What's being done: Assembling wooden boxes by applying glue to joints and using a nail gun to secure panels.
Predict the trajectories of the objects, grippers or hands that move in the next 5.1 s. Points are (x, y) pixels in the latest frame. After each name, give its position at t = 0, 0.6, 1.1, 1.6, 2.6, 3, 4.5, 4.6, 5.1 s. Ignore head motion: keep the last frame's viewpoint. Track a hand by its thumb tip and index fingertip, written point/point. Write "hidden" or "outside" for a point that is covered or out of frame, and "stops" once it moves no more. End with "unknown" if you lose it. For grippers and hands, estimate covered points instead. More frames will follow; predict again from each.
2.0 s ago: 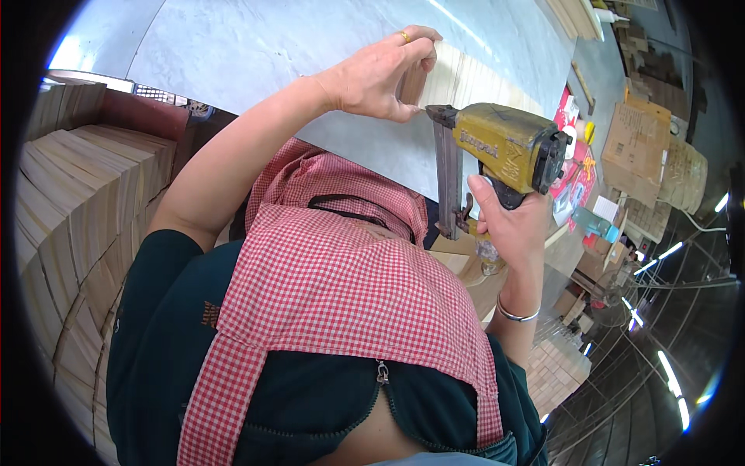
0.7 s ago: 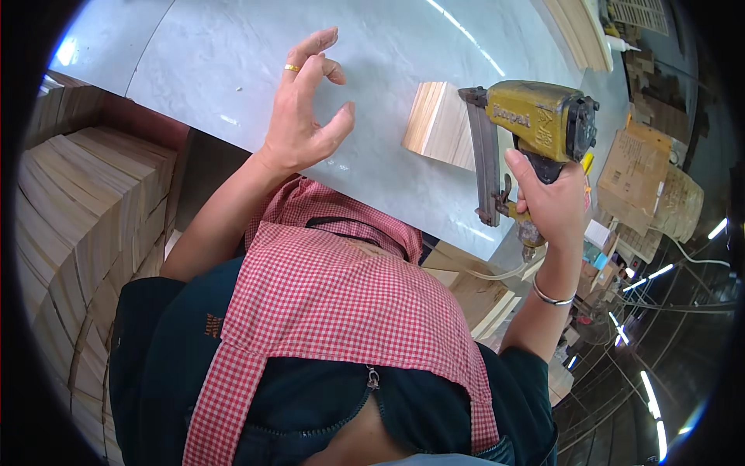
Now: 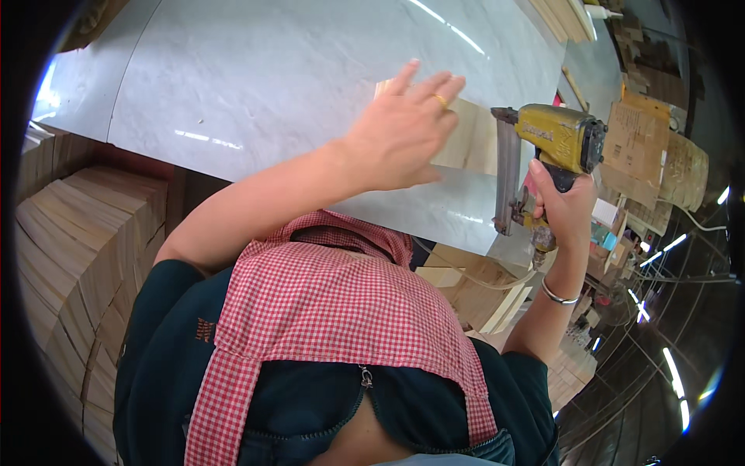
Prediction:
yellow pneumatic nail gun: (549, 146) (544, 141) (557, 160) (526, 219) (536, 246) stops
assembled wooden box: (448, 130) (433, 122) (444, 130) (349, 34) (141, 66) hidden hidden hidden hidden
left hand: (431, 153)/(437, 117) (437, 156)/(453, 120) (436, 151)/(457, 118) (297, 47)/(304, 38) (236, 237)/(234, 232) unknown
right hand: (534, 164)/(538, 169) (524, 163)/(529, 165) (535, 177)/(535, 186) (516, 241)/(533, 232) (395, 136)/(402, 118) (402, 122)/(407, 108) (450, 86)/(466, 66) (503, 39)/(526, 21) outside

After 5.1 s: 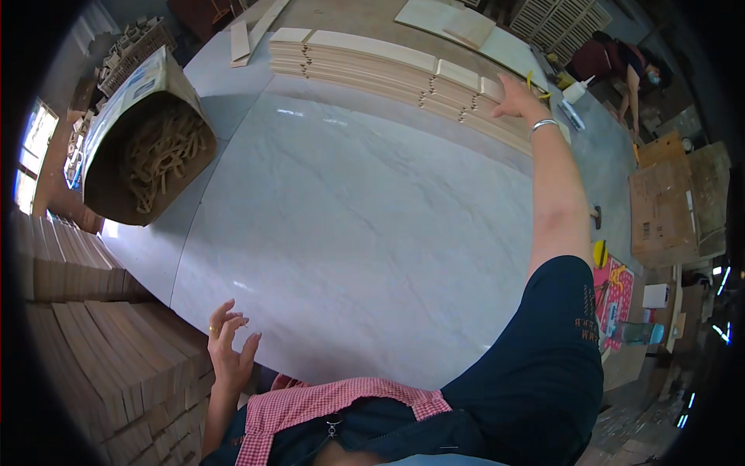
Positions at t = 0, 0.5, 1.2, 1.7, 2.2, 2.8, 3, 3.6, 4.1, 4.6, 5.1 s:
yellow pneumatic nail gun: (552, 392) (552, 392) (552, 392) (552, 392) (552, 392) (552, 392) (552, 392) (552, 392) (552, 392) (553, 369) (563, 363)
grooved wooden strip: (402, 54) (401, 50) (393, 112) (373, 261) (378, 246) (370, 283) (363, 324) (367, 332) (358, 353) (339, 307) (356, 347)
left hand: (255, 336)/(247, 326) (265, 302)/(262, 284) (349, 107)/(358, 116) (302, 281)/(306, 245) (275, 213)/(281, 190) (264, 241)/(270, 209) (260, 275)/(264, 242) (258, 289)/(256, 261) (253, 310)/(243, 277) (236, 293)/(210, 250) (229, 291)/(203, 250)
right hand: (496, 109)/(502, 78) (504, 113)/(507, 94) (488, 216)/(504, 196) (487, 292)/(494, 267) (503, 282)/(509, 258) (493, 319)/(504, 295) (488, 342)/(498, 317) (474, 358)/(492, 339) (477, 382)/(494, 369) (536, 379)/(549, 373) (517, 363)/(523, 359)

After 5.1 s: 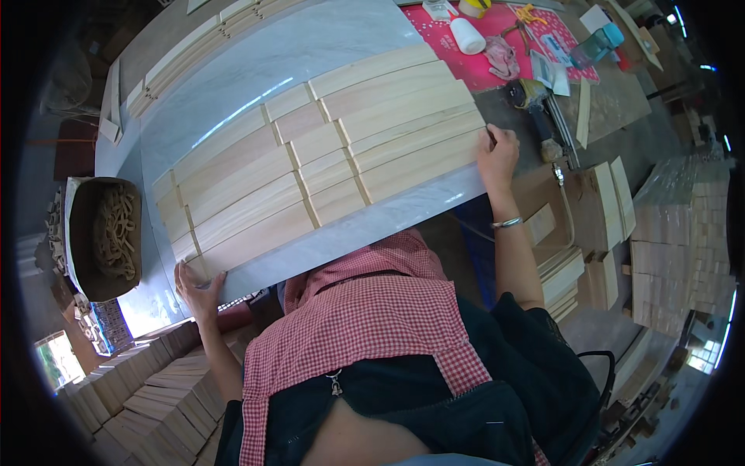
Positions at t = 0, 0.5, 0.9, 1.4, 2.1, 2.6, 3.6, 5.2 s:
grooved wooden strip: (299, 219) (315, 211) stops
grooved wooden strip: (287, 192) (289, 191) (291, 191) (302, 193) (302, 193) (302, 193) (300, 188) (318, 160)
grooved wooden strip: (277, 164) (277, 164) (277, 164) (288, 163) (302, 166) (302, 166) (293, 160) (283, 134)
grooved wooden strip: (255, 120) (255, 120) (255, 120) (255, 120) (262, 116) (259, 105) stops
left hand: (218, 275)/(182, 263) (183, 245)/(169, 241) (187, 243)/(172, 242) (181, 218)/(168, 218) (177, 195)/(166, 195) (176, 197)/(165, 197) (180, 216)/(167, 216) (377, 90)/(356, 57)
right hand: (484, 136)/(489, 129) (472, 111)/(473, 106) (478, 111)/(477, 106) (459, 80)/(468, 83) (447, 67)/(450, 62) (446, 65)/(452, 63) (458, 83)/(467, 80) (509, 92)/(517, 74)

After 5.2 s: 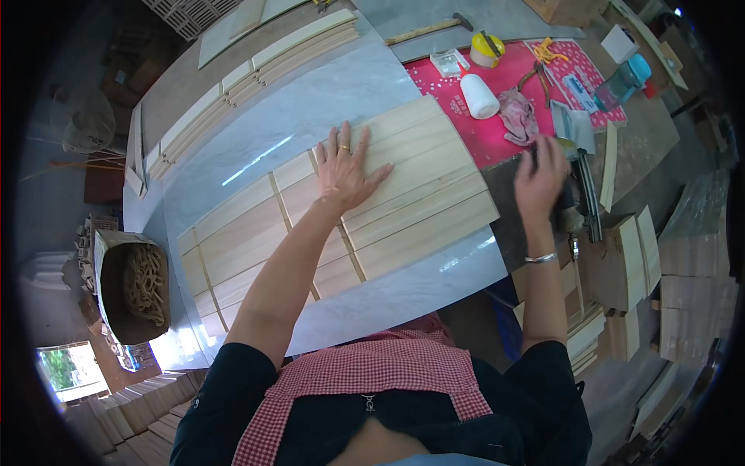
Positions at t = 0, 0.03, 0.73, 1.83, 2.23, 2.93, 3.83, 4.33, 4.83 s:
white glue bottle with red nozzle: (478, 96) (478, 96) (489, 89) (490, 119) (512, 154) (545, 228) (515, 167) (488, 116) (503, 132)
right hand: (528, 160)/(537, 138) (509, 152)/(516, 129) (480, 95)/(503, 84) (499, 111)/(506, 118) (520, 147)/(527, 151) (555, 221)/(558, 222) (523, 161)/(531, 165) (493, 106)/(506, 116) (509, 123)/(519, 131)

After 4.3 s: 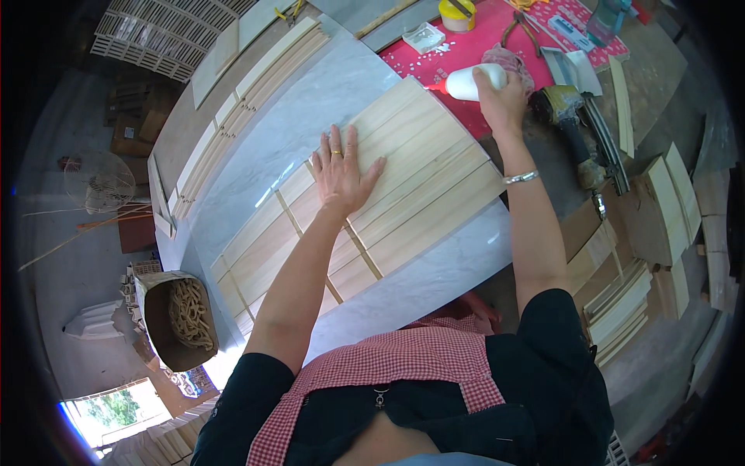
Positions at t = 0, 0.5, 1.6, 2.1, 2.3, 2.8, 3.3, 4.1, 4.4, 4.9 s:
white glue bottle with red nozzle: (474, 83) (493, 95) (425, 167) (351, 149) (384, 182) (424, 263) (310, 172) (388, 291) (303, 273) (235, 243)
left hand: (380, 160)/(347, 129) (380, 160)/(347, 129) (329, 224)/(295, 197) (355, 300)/(321, 264) (352, 295)/(321, 262) (346, 294)/(314, 262) unknown
right hand: (476, 71)/(494, 77) (496, 83)/(513, 90) (429, 157)/(444, 151) (346, 141)/(374, 130) (379, 176)/(407, 161) (416, 252)/(437, 233) (304, 169)/(332, 153) (388, 285)/(405, 267) (297, 268)/(315, 254) (230, 241)/(247, 223)

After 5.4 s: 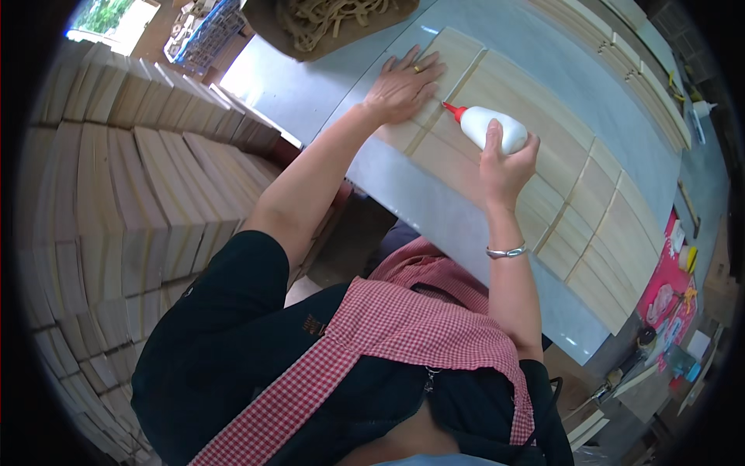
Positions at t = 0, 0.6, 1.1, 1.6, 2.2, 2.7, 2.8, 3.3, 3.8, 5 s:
white glue bottle with red nozzle: (491, 129) (465, 185) (663, 278) (668, 274) stops
grooved wooden strip: (512, 224) (512, 224) (512, 224) (512, 224) (515, 190) (526, 181) (557, 172) (592, 177) (532, 219) (529, 236)
left hand: (431, 85)/(438, 65) (431, 87)/(436, 70) (446, 192)/(473, 145) (449, 192)/(469, 158) (449, 173)/(479, 134) (380, 132)/(384, 124) (403, 134)/(403, 129) (475, 146)/(497, 127) (489, 162)/(495, 148) (467, 228)/(495, 168)
right hand: (493, 124)/(513, 132) (474, 184)/(489, 182) (659, 282)/(663, 292) (583, 292)/(611, 274) (583, 274)/(599, 262) (616, 289)/(622, 289) (624, 287)/(628, 288) (598, 263)/(597, 263) (520, 268)/(530, 267) (473, 242)/(459, 220)

